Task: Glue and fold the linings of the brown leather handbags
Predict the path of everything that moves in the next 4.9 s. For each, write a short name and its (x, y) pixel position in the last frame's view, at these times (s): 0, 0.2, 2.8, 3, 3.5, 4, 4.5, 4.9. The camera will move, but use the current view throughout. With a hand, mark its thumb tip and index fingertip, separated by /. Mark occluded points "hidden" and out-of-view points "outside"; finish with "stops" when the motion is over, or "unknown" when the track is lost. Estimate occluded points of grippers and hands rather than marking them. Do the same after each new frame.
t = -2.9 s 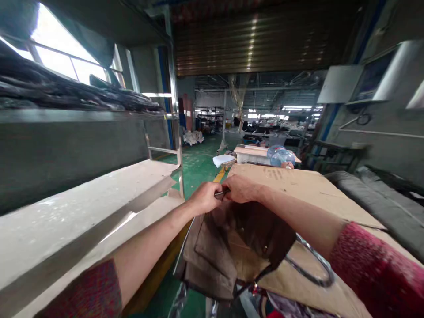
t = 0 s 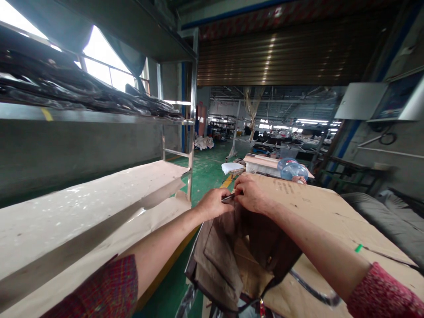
brown leather handbag: (240, 251) (239, 250) (242, 241) (241, 243) (240, 245) (242, 245) stops
left hand: (232, 208)/(229, 205) (233, 201)/(230, 205) (230, 221)/(233, 221) (234, 224)/(234, 223) (236, 222)/(240, 217) (244, 220)/(245, 222) (243, 214)/(238, 220) (261, 215)/(256, 217)

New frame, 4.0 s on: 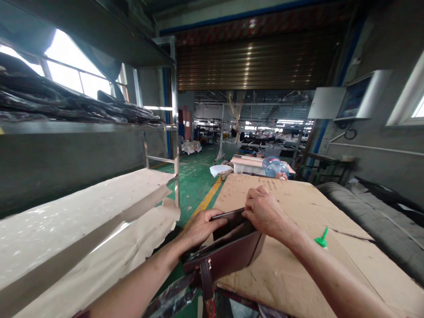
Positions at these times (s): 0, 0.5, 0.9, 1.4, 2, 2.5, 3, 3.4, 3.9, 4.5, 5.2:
brown leather handbag: (227, 246) (229, 244) (229, 246) (230, 246) (234, 249) (235, 255) (238, 259) (237, 256) (221, 248) (225, 234) (237, 247)
left hand: (227, 221)/(229, 222) (226, 215)/(222, 221) (243, 214)/(239, 216) (240, 214)/(236, 216) (249, 219)/(247, 219) (242, 221)/(241, 219) (252, 208)/(251, 210) (252, 206)/(248, 211) (217, 196)/(216, 197) (211, 209)/(228, 185) (225, 211)/(232, 203)
right hand: (243, 212)/(247, 218) (253, 215)/(253, 218) (258, 212)/(260, 216) (260, 209)/(260, 215) (267, 211)/(268, 214) (259, 206)/(260, 210) (260, 214)/(256, 204) (256, 212)/(253, 200) (252, 240)/(253, 210) (255, 263)/(249, 212) (275, 220)/(266, 222)

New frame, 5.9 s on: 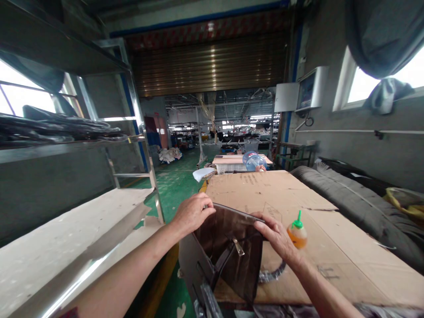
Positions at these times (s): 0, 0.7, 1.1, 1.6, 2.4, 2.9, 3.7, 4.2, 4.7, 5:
brown leather handbag: (224, 256) (222, 256) (221, 256) (220, 253) (220, 251) (221, 251) (220, 254) (213, 250) (197, 251) (196, 250)
left hand: (213, 209)/(211, 213) (211, 207)/(207, 212) (210, 208)/(206, 213) (206, 206)/(204, 211) (189, 212)/(191, 206) (194, 212)/(195, 210) (184, 222)/(189, 212) (186, 232)/(188, 217) (180, 229)/(183, 224) (181, 228)/(184, 225)

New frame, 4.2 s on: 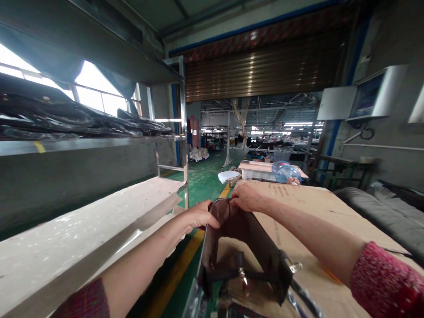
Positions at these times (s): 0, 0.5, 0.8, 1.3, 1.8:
brown leather handbag: (240, 252) (224, 247) (224, 246) (226, 250) (228, 253)
left hand: (217, 227)/(218, 213) (211, 222)/(213, 219) (213, 222)/(215, 220) (215, 227)/(220, 223) (211, 226)/(208, 225)
right hand: (229, 204)/(234, 204) (240, 206)/(247, 209) (242, 206)/(248, 209) (232, 206)/(236, 207) (230, 209)/(233, 208)

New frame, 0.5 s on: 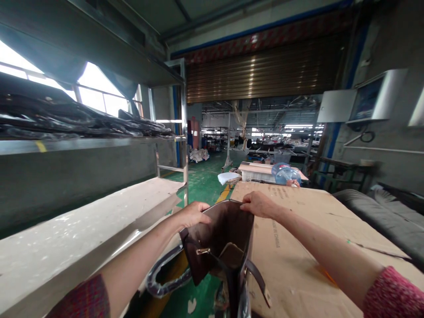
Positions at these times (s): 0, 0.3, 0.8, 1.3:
right hand: (239, 207)/(245, 210) (240, 207)/(247, 210) (231, 206)/(235, 207) (229, 209)/(232, 209)

